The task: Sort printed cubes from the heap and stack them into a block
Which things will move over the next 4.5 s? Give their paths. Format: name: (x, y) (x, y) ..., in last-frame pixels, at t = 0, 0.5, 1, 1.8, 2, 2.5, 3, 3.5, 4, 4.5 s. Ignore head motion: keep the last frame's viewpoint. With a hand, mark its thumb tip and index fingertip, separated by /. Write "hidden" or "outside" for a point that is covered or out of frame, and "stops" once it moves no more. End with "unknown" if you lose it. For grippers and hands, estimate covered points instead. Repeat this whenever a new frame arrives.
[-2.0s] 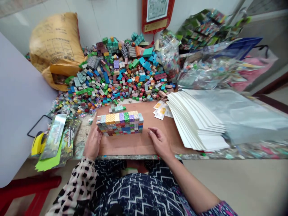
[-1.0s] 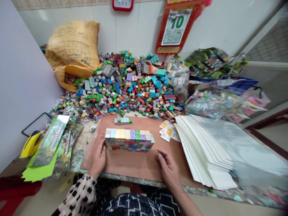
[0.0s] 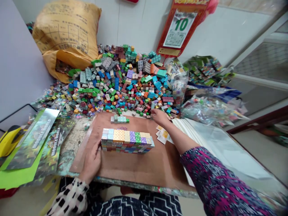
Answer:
green and pale pink printed cube pair: hidden (140, 112) (138, 114) (147, 127) (147, 128) (159, 132) (154, 140) (153, 139) (154, 139) (150, 139)
left hand: (99, 147)/(101, 139) (100, 148)/(102, 141) (100, 148)/(102, 141) (100, 147)/(101, 139) (100, 147)/(101, 138) (101, 147)/(102, 136) (101, 147)/(102, 136) (99, 142)/(98, 132) (107, 138)/(105, 124) (103, 126)/(109, 122)
right hand: (152, 114)/(149, 113) (143, 115)/(141, 112) (141, 115)/(137, 114) (148, 133)/(143, 126) (149, 133)/(144, 128) (157, 137)/(156, 130) (151, 147)/(148, 134) (146, 148)/(148, 128) (149, 145)/(145, 130) (154, 138)/(145, 127)

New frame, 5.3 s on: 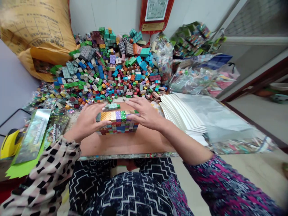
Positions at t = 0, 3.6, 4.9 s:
left hand: (110, 121)/(107, 106) (88, 130)/(101, 123) (88, 132)/(97, 125)
right hand: (127, 117)/(123, 104) (141, 125)/(136, 119) (140, 126)/(135, 119)

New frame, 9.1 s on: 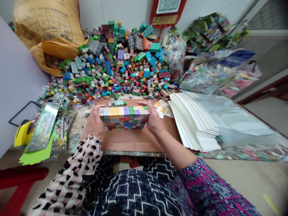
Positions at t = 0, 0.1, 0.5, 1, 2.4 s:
right hand: (150, 101)/(138, 104) (151, 100)/(140, 100) (123, 121)/(123, 103) (123, 119)/(126, 112) (141, 106)/(135, 94)

